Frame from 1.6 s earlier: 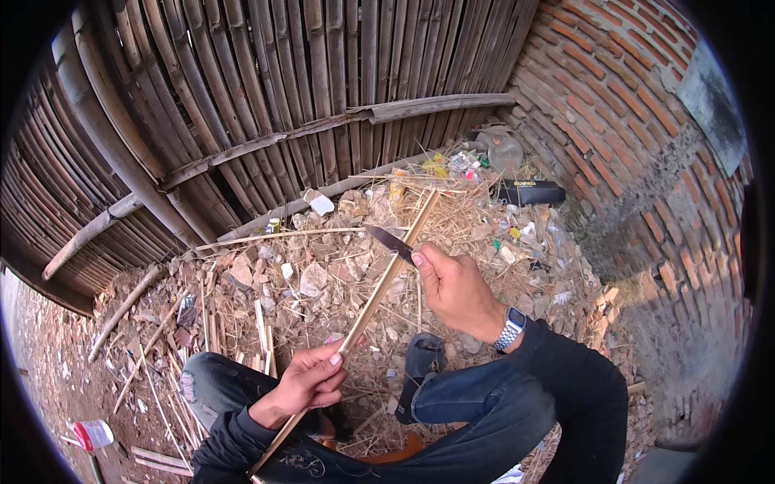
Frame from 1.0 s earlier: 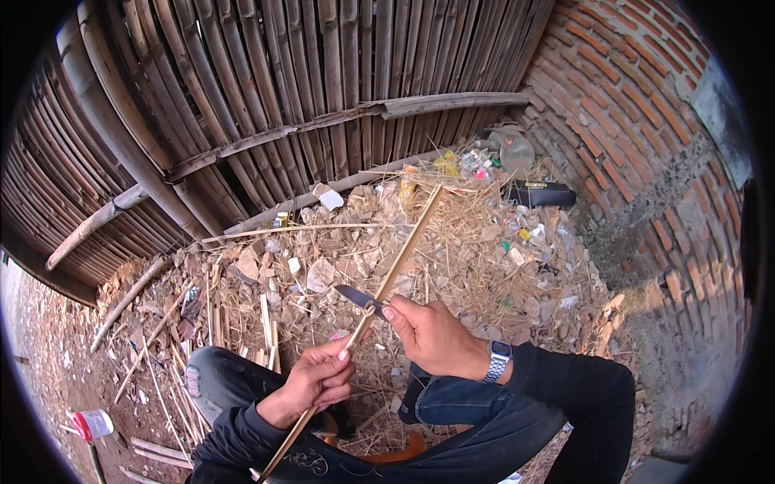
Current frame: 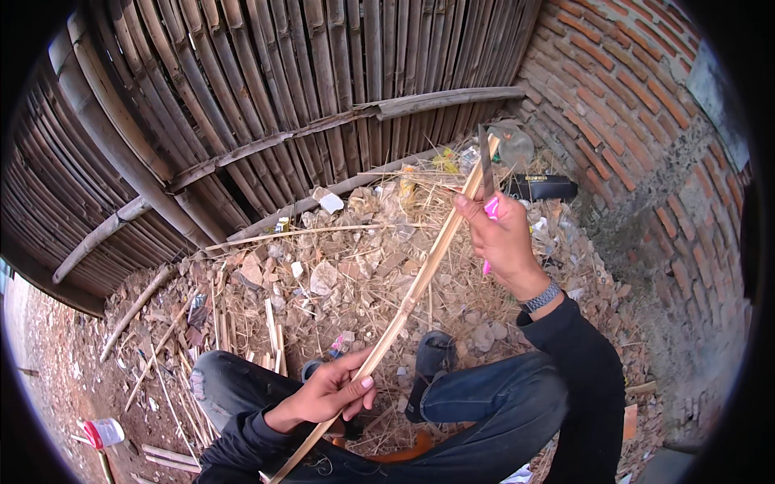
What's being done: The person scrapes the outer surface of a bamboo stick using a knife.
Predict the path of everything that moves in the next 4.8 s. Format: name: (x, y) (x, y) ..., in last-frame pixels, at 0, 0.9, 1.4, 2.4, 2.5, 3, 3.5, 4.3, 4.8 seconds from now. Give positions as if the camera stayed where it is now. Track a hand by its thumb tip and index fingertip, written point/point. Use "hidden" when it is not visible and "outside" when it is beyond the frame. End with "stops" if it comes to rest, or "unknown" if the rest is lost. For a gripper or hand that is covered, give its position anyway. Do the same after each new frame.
flat bamboo stick: (402, 315) (378, 307) (379, 309) (373, 321) (368, 325) (367, 332) (357, 316) (345, 311) (361, 317)
knife with pink handle: (489, 194) (404, 257) (416, 264) (414, 262) (409, 261) (402, 245) (357, 312) (361, 309) (383, 299)
left hand: (368, 380)/(381, 345) (349, 366)/(357, 336) (354, 366)/(356, 335) (353, 346)/(368, 317) (352, 347)/(370, 318) (353, 351)/(372, 322) (336, 342)/(355, 309) (323, 334)/(349, 304) (350, 340)/(357, 305)
right hand: (461, 199)/(465, 219) (416, 258)/(429, 283) (402, 279)/(417, 285) (392, 287)/(406, 290) (391, 287)/(405, 291) (407, 249)/(419, 265) (364, 307)/(381, 318) (367, 316)/(378, 326) (367, 323)/(374, 316)

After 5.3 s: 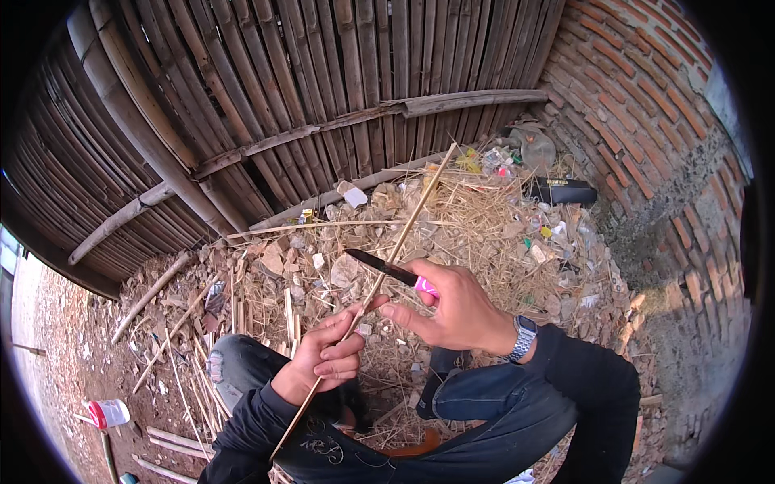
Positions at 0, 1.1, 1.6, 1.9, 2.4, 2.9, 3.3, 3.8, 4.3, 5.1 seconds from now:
flat bamboo stick: (366, 304) (370, 326) (368, 337) (386, 331) (387, 332) (371, 328) (372, 318) (384, 324) (400, 336) (381, 323)
knife with pink handle: (406, 277) (468, 207) (453, 216) (543, 188) (510, 193) (422, 260) (538, 186) (527, 186) (541, 187) (410, 260)
left hand: (343, 309)/(374, 297) (355, 328)/(393, 320) (356, 339)/(393, 334) (361, 346)/(400, 342) (363, 347)/(401, 343) (348, 340)/(384, 330) (340, 344)/(379, 336) (353, 353)/(391, 348) (366, 357)/(404, 357) (360, 345)/(382, 316)
right hand: (394, 310)/(406, 290) (462, 213)/(485, 223) (451, 227)/(475, 236) (540, 183)/(540, 200) (498, 190)/(492, 208) (430, 265)/(454, 277) (538, 180)/(531, 203) (489, 200)/(496, 190) (520, 189)/(515, 199) (429, 277)/(408, 246)

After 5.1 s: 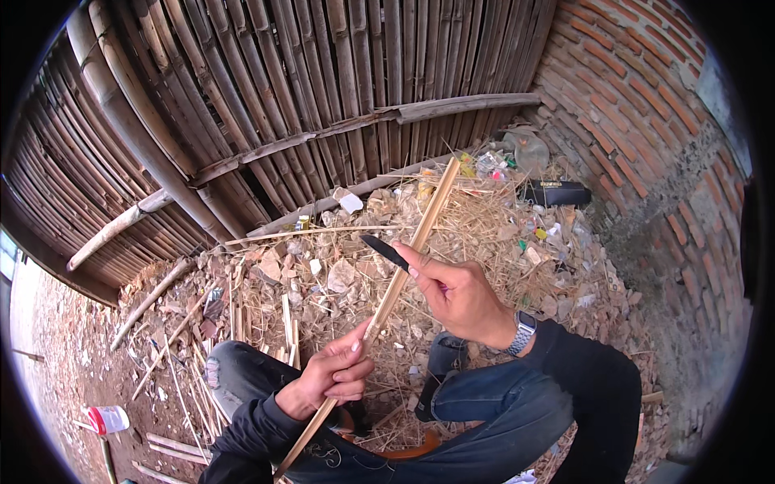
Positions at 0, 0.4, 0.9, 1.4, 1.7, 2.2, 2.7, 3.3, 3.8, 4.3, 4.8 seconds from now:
flat bamboo stick: (375, 324) (369, 323) (367, 313) (380, 318) (355, 308) (376, 320) (366, 315) (356, 318) (368, 318) (380, 320) (383, 341)
knife with pink handle: (402, 261) (372, 298) (394, 281) (387, 293) (373, 321) (449, 202) (386, 258) (358, 312) (380, 294) (417, 242) (509, 185)
left hand: (355, 346)/(376, 318) (349, 335)/(370, 311) (349, 333)/(371, 305) (376, 343)/(378, 307) (353, 327)/(353, 295) (368, 350)/(374, 312) (363, 340)/(370, 301) (344, 337)/(360, 301) (364, 339)/(366, 301) (364, 345)/(382, 316) (370, 369)/(379, 326)
right hand: (421, 277)/(400, 248) (389, 309)/(366, 279) (388, 301)/(371, 264) (394, 311)/(376, 244) (397, 337)/(357, 272) (462, 212)/(452, 182) (400, 273)/(380, 244) (379, 317)/(353, 299) (378, 318)/(361, 267) (395, 276)/(433, 186) (493, 194)/(518, 155)

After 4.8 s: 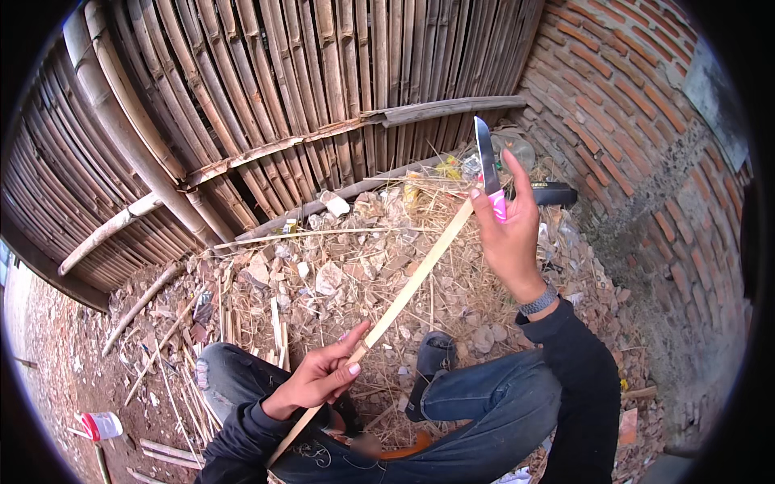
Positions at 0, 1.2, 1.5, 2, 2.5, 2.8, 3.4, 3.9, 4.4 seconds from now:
flat bamboo stick: (371, 339) (342, 342) (326, 340) (327, 350) (336, 348) (331, 343) (336, 338) (359, 347) (347, 337)
knife with pink handle: (492, 184) (372, 296) (379, 281) (391, 258) (492, 191) (415, 235) (481, 197) (442, 225) (377, 308)
left hand: (358, 367)/(366, 324) (335, 333)/(356, 314) (325, 320)/(351, 299) (332, 326)/(355, 306) (330, 337)/(361, 318) (325, 335)/(359, 316) (328, 337)/(364, 323) (351, 346)/(380, 330) (345, 335)/(361, 309)
right hand: (475, 194)/(501, 155) (363, 307)/(397, 307) (372, 290)/(406, 286) (382, 266)/(415, 268) (488, 194)/(500, 218) (419, 241)/(433, 247) (469, 197)/(480, 211) (415, 244)/(429, 225) (378, 318)/(401, 312)

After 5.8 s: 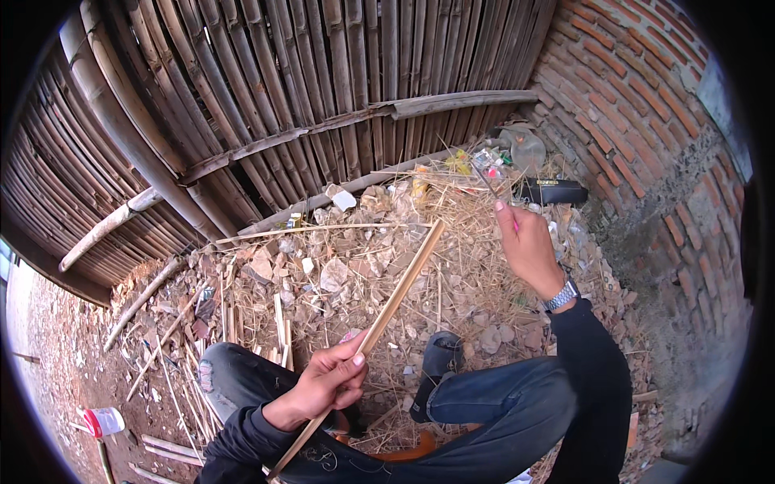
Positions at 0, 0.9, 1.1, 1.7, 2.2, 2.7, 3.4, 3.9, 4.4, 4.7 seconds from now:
flat bamboo stick: (361, 353) (356, 353) (352, 354) (352, 351) (341, 350) (353, 348) (352, 348) (344, 347) (350, 349) (352, 346)
knife with pink handle: (499, 202) (434, 251) (390, 323) (485, 213) (403, 282) (483, 210) (450, 219) (399, 263) (409, 241) (418, 228)
left hand: (359, 360)/(375, 330) (350, 350)/(376, 330) (345, 342)/(367, 323) (346, 343)/(373, 330) (344, 343)/(362, 324) (347, 356)/(371, 337) (352, 350)/(370, 327) stops
right hand: (493, 207)/(506, 230) (435, 260)/(454, 269) (389, 326)/(423, 322) (480, 209)/(489, 235) (400, 292)/(430, 291) (474, 207)/(491, 228) (453, 223)/(466, 249) (399, 277)/(416, 293) (415, 245)/(422, 272) (420, 234)/(434, 260)

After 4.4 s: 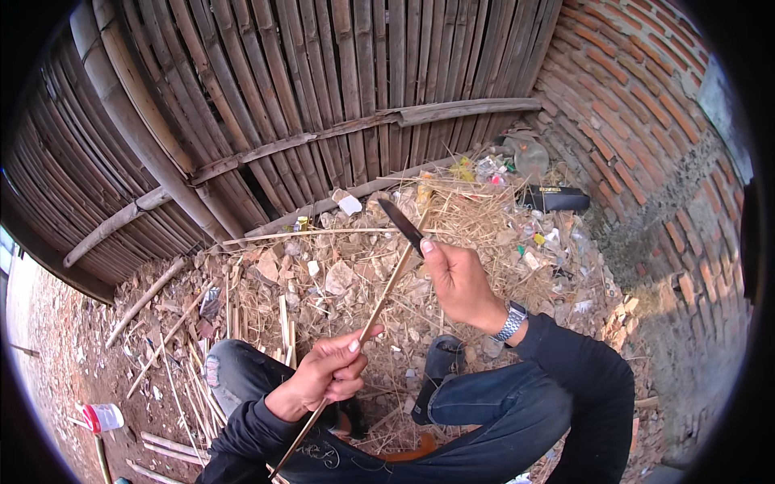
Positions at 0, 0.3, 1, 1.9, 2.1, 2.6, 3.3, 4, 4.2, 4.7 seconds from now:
flat bamboo stick: (358, 346) (360, 343) (364, 346) (382, 316) (385, 318) (379, 314) (371, 305) (356, 319) (379, 319) (368, 319)
knife with pink handle: (419, 242) (428, 230) (431, 243) (424, 264) (459, 220) (390, 299) (418, 259) (397, 276) (452, 220) (388, 296)
left hand: (354, 344)/(380, 329) (358, 342)/(380, 325) (360, 341)/(388, 327) (364, 355)/(369, 333) (370, 355)/(382, 335) (368, 347)/(382, 327) (363, 340)/(372, 318) (358, 329)/(362, 312) (368, 343)/(374, 319) (369, 338)/(374, 316)
right hand: (425, 246)/(430, 273) (430, 235)/(442, 262) (417, 250)/(423, 269) (432, 258)/(441, 284) (468, 216)/(468, 248) (409, 286)/(418, 313) (425, 256)/(433, 296) (395, 294)/(416, 299) (455, 219)/(463, 240) (398, 297)/(411, 315)

